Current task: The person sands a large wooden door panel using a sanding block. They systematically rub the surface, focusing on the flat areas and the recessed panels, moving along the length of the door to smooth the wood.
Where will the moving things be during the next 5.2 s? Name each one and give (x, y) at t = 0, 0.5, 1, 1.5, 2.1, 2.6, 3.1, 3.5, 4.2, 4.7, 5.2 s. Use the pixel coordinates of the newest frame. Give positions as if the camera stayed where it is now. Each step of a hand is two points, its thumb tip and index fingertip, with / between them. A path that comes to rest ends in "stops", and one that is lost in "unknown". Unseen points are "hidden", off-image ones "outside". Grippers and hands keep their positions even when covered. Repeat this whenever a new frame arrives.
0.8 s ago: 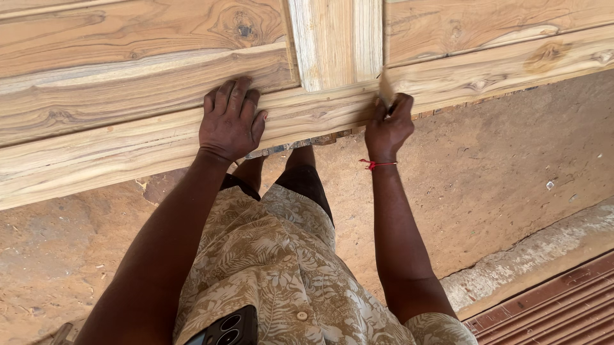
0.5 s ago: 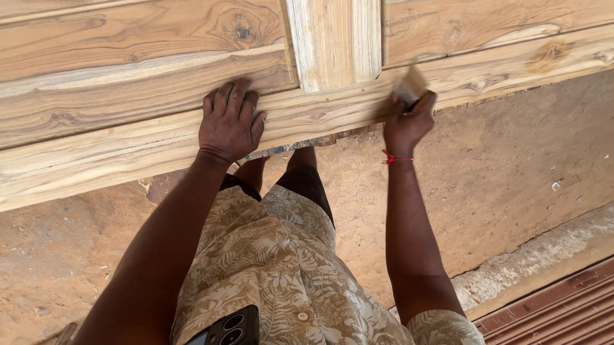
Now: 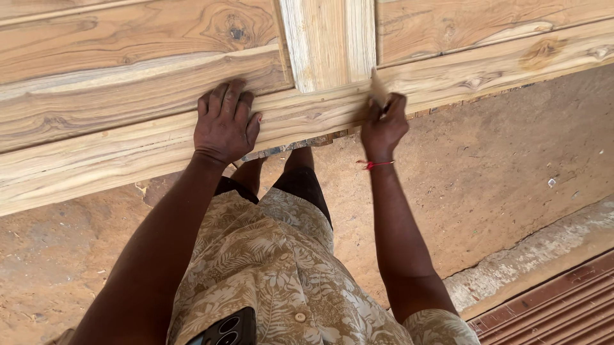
thin tan and white sanding piece: (379, 89) (387, 90) (359, 99) (368, 97) (381, 96) (353, 114) (352, 110) (431, 95) (422, 127) (450, 136) (480, 162)
left hand: (257, 115)/(247, 95) (257, 115)/(247, 95) (258, 114)/(247, 93) (256, 117)/(246, 96) (255, 116)/(245, 93) (256, 115)/(246, 92) (255, 113)/(244, 92) (258, 106)/(247, 85) (231, 119)/(218, 104) (297, 127)/(275, 90) (327, 154)/(332, 119)
right hand: (377, 97)/(386, 97) (388, 96)/(394, 94) (363, 106)/(367, 106) (373, 98)/(372, 98) (381, 94)/(383, 92) (373, 114)/(369, 112) (373, 103)/(370, 103) (417, 95)/(430, 91) (421, 132)/(420, 133) (440, 147)/(439, 144) (468, 171)/(470, 168)

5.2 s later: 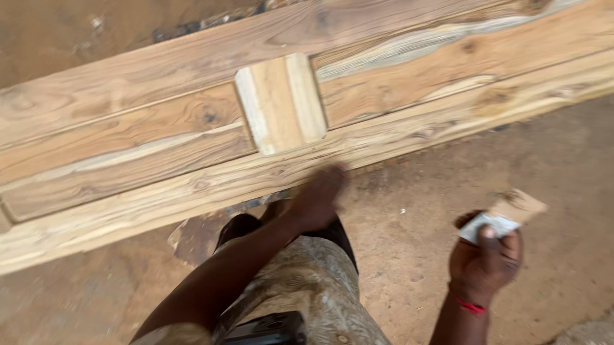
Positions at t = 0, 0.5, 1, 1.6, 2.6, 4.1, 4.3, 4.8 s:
thin tan and white sanding piece: (503, 217) (505, 235) (407, 186) (327, 150) (372, 132) (364, 148) (372, 128) (350, 133)
left hand: (338, 208)/(342, 172) (312, 210)/(327, 183) (206, 194)/(186, 166) (197, 196)/(172, 163) (200, 195)/(177, 163) (202, 192)/(180, 163) stops
right hand: (488, 227)/(491, 224) (487, 247)/(513, 230) (408, 192)/(414, 190) (339, 169)/(325, 151) (370, 142)/(369, 126) (363, 151)/(352, 148) (370, 138)/(369, 123) (359, 140)/(346, 129)

